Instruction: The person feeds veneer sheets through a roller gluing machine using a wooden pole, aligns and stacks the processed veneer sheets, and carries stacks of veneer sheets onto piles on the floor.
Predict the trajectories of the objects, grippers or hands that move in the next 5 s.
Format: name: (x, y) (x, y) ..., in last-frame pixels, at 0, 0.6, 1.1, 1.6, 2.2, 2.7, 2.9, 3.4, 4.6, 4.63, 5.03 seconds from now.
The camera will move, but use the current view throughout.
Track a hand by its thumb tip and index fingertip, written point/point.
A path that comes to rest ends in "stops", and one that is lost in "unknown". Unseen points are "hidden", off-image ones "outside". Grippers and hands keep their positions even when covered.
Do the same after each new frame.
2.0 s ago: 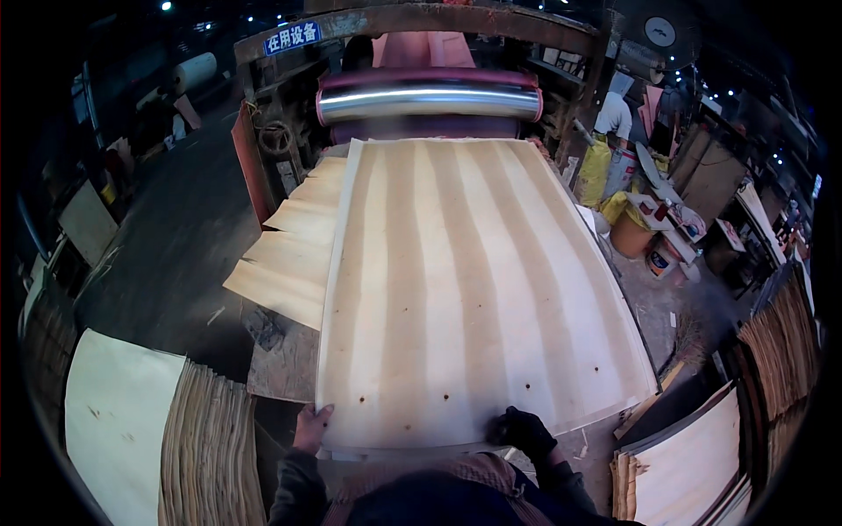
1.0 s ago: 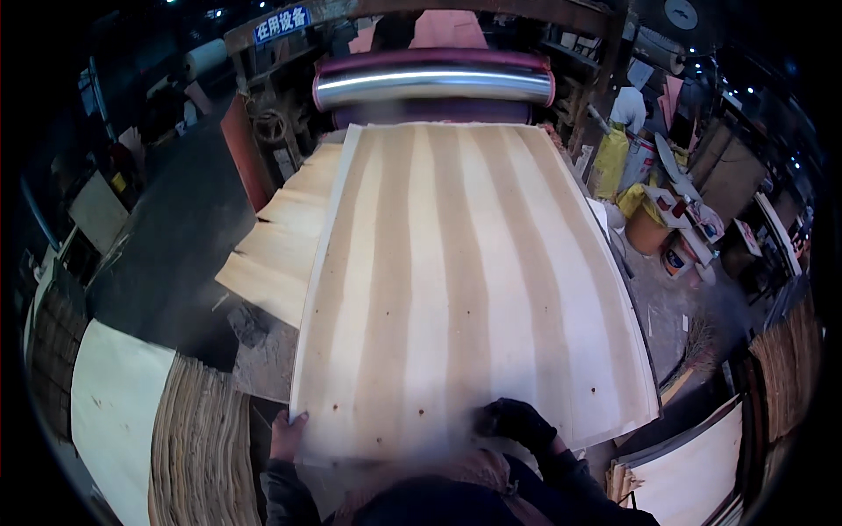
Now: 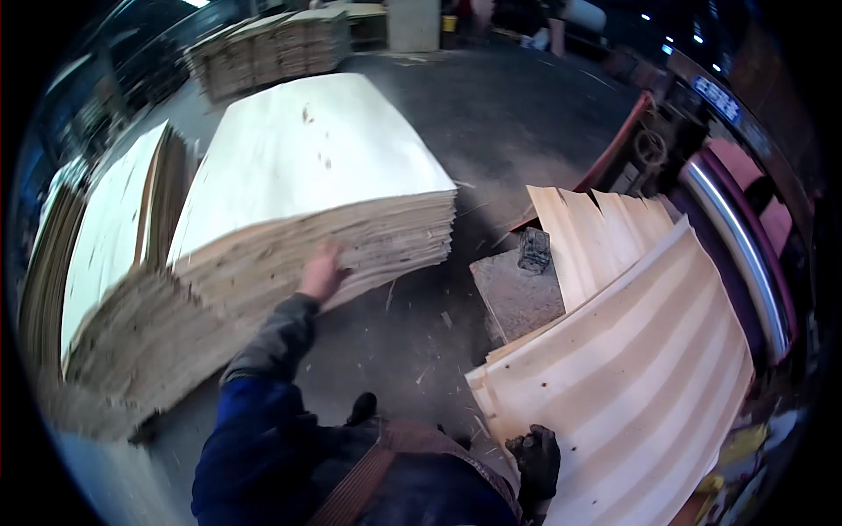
bunch of pale veneer sheets: (309, 151) (309, 151) (278, 155) (271, 163) (301, 270) (308, 251) (312, 246) (314, 231) (322, 279) (322, 280) (327, 267)
left hand: (349, 276)/(341, 249) (275, 232)/(280, 212) (279, 215)/(282, 206) (283, 237)/(281, 223) (234, 365)/(231, 344) (172, 329)/(185, 332) (164, 327)/(171, 332) (161, 330)/(166, 326) (169, 322)/(169, 317) (168, 323)/(168, 318) (155, 339)/(153, 331)
right hand: (523, 443)/(531, 432) (368, 303)/(354, 304) (349, 187)/(336, 194) (352, 199)/(348, 202) (383, 399)/(379, 403) (461, 249)/(468, 240) (462, 223)/(476, 213) (459, 211)/(461, 208) (418, 290)/(437, 280) (417, 291)/(437, 281) (424, 266)/(442, 254)

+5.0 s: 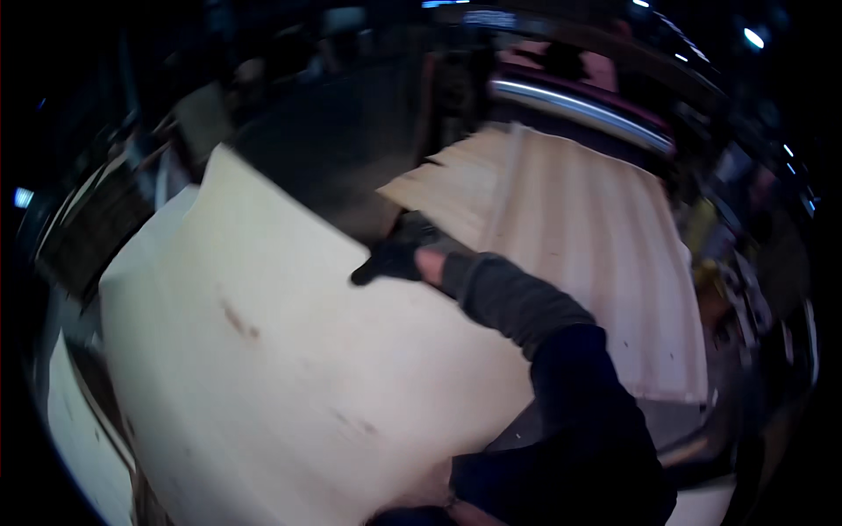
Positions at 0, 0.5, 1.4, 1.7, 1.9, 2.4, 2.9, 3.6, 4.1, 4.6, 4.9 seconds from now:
striped veneer sheet: (599, 243) (599, 243) (599, 243) (599, 243) (599, 243) (599, 243) (619, 228) (654, 222) (659, 221) (641, 218) (644, 211)
bunch of pale veneer sheets: (283, 355) (238, 358) (186, 304) (194, 291) (224, 271) stops
left hand: outside outside/(214, 524) (191, 424)/(177, 420) (186, 417)/(169, 411) (214, 362)/(198, 343) (470, 336)/(469, 311) (468, 314)/(472, 307) (465, 328)/(463, 310) (470, 314)/(473, 304) (473, 309)/(476, 299) (480, 316)/(472, 295)
right hand: (359, 286)/(363, 271) (318, 229)/(323, 223) (279, 228)/(287, 215) (301, 224)/(305, 218) (327, 256)/(317, 253) (517, 405)/(507, 396) (541, 401)/(533, 391) (561, 385)/(552, 377) (556, 384)/(554, 378) (575, 375)/(561, 376) (596, 352)/(581, 361)

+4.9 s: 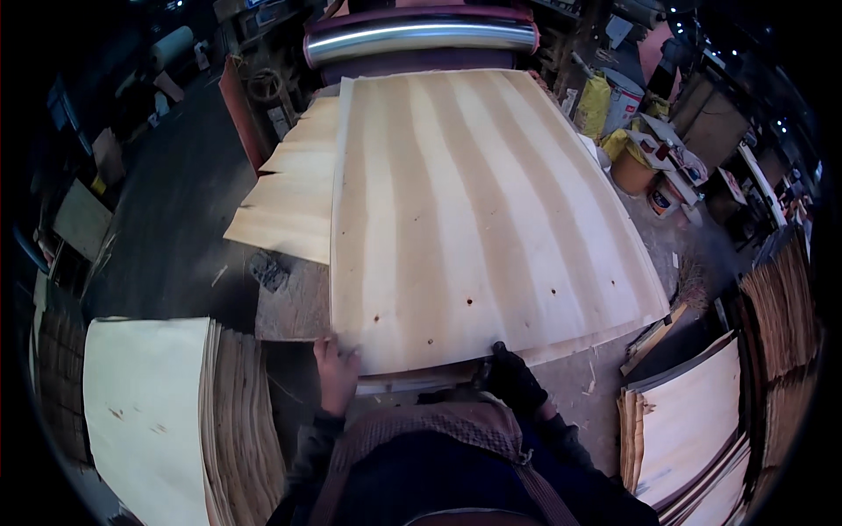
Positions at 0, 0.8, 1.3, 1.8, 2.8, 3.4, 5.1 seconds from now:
striped veneer sheet: (474, 204) (505, 151) (504, 130) (491, 112) (405, 70) hidden hidden
tan veneer sheet with few knots: hidden (601, 259) (601, 259) (601, 259) (443, 221) (427, 178) hidden
pale veneer sheet with splits: hidden hidden hidden hidden hidden (450, 359) (475, 171)
left hand: (351, 352)/(332, 334) (351, 352)/(335, 333) (361, 359)/(341, 337) (361, 358)/(342, 336) (364, 346)/(355, 311) (333, 343)/(321, 322) (355, 358)/(336, 335)
right hand: (498, 346)/(482, 365) (492, 296)/(482, 316) (483, 260)/(472, 278) (466, 219)/(459, 236) (476, 368)/(470, 369) (503, 316)/(490, 323) (495, 288)/(487, 297)

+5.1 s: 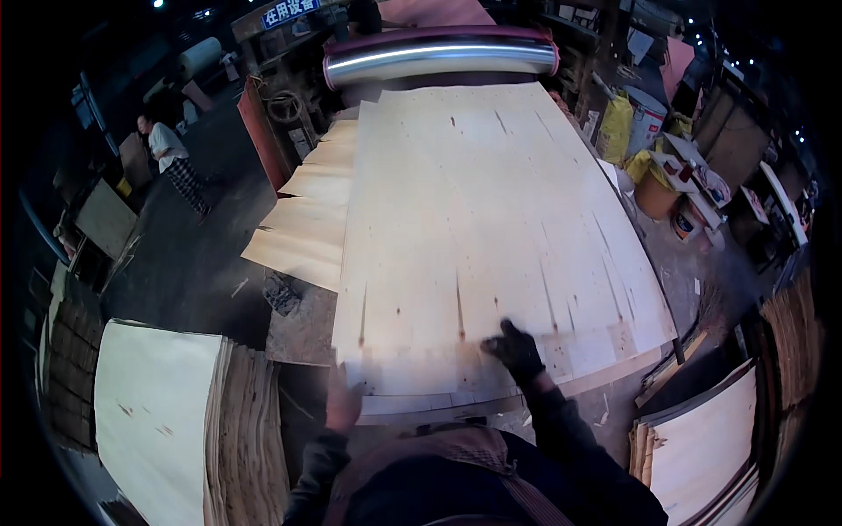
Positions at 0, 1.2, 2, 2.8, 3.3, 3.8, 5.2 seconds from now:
pale veneer sheet with splits: (480, 210) (438, 91) hidden hidden hidden hidden hidden
grey-stained veneer sheet with tan streaks: (454, 372) (454, 242) (467, 156) (467, 156) hidden hidden hidden
pale veneer sheet with one hole cluster: hidden hidden (492, 289) (457, 252) (478, 186) (467, 130) hidden
pale veneer sheet with two hole clusters: hidden hidden hidden hidden (455, 359) (455, 359) (468, 150)
left hand: (358, 386)/(341, 363) (303, 385)/(298, 361) (351, 389)/(337, 369) (334, 375)/(332, 354) (347, 379)/(338, 365) (345, 384)/(342, 362) (353, 387)/(334, 366)
right hand: (500, 327)/(493, 334) (505, 405)/(506, 403) (488, 301)/(480, 296) (508, 390)/(494, 397) (462, 305)/(457, 304) (449, 354)/(437, 350) (458, 268)/(451, 265)

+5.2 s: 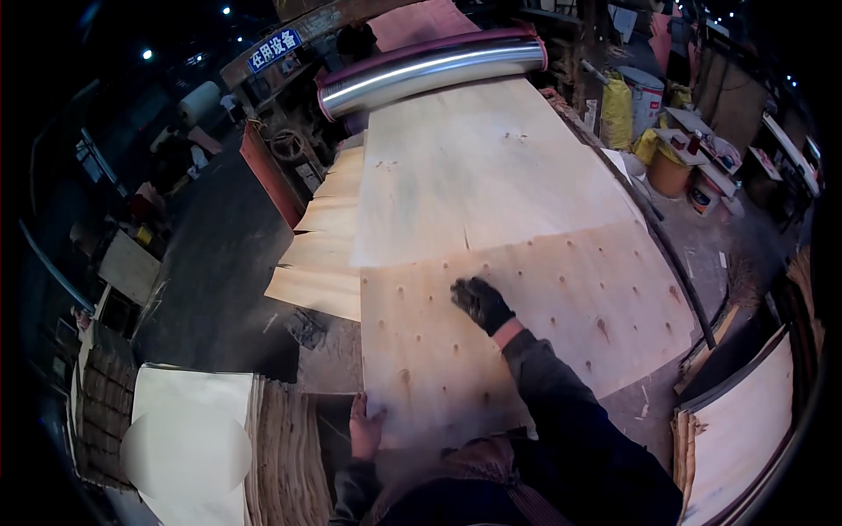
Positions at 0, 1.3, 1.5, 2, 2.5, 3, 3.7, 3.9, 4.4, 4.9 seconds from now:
knotty brown veneer sheet: (526, 302) (469, 184) (460, 173) (460, 173) (460, 173) hidden hidden hidden hidden hidden
knotty brown veneer sheet: hidden (492, 339) (492, 339) (465, 298) (471, 255) (435, 110) (435, 110) (435, 110) hidden hidden
blue-stained veneer sheet with ring knots: hidden hidden hidden hidden (415, 432) (415, 432) (466, 280) (478, 254) (476, 190) (452, 143)
left hand: (383, 412)/(363, 393) (388, 419)/(367, 397) (392, 419)/(372, 396) (384, 414)/(371, 389) (358, 397)/(346, 372) (387, 414)/(374, 398) (344, 402)/(337, 371) (339, 394)/(324, 371) (402, 424)/(385, 405) (409, 431)/(386, 405)
right hand: (474, 284)/(467, 282) (502, 265)/(495, 271) (492, 294)/(485, 293) (514, 418)/(499, 420) (523, 386)/(516, 389) (494, 282)/(486, 279) (539, 412)/(524, 425) (516, 394)/(509, 403) (483, 269)/(477, 274) (527, 372)/(516, 368)

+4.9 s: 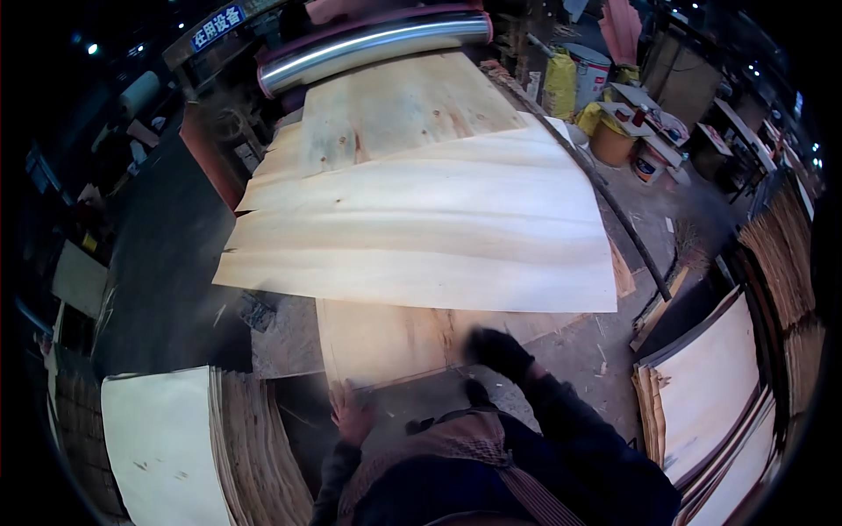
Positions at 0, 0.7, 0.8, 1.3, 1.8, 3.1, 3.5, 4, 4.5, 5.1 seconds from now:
wavy cream veneer sheet with ragged edge: (428, 230) (428, 230) (428, 230) (428, 230) (428, 230) (617, 165) (623, 173) (508, 255) (588, 253) (588, 265)
long wooden pole: (596, 178) (596, 178) (596, 178) hidden hidden (614, 172) (646, 173) (627, 181) (624, 165) (624, 165)
left hand: (373, 406)/(346, 381) (370, 395)/(342, 381) (373, 396)/(348, 381) (389, 405)/(369, 392) (400, 419)/(390, 408) (556, 310)/(563, 307) (560, 275)/(561, 273) (428, 431)/(419, 409) (385, 466)/(378, 451) (406, 485)/(381, 457)
right hand: (483, 332)/(472, 329) (572, 196)/(577, 136) (634, 130)/(641, 69) (506, 264)/(509, 257) (516, 272)/(524, 267) (647, 269)/(644, 255) (677, 243)/(671, 227) (654, 262)/(650, 253) (583, 235)/(585, 218) (570, 223)/(572, 212)

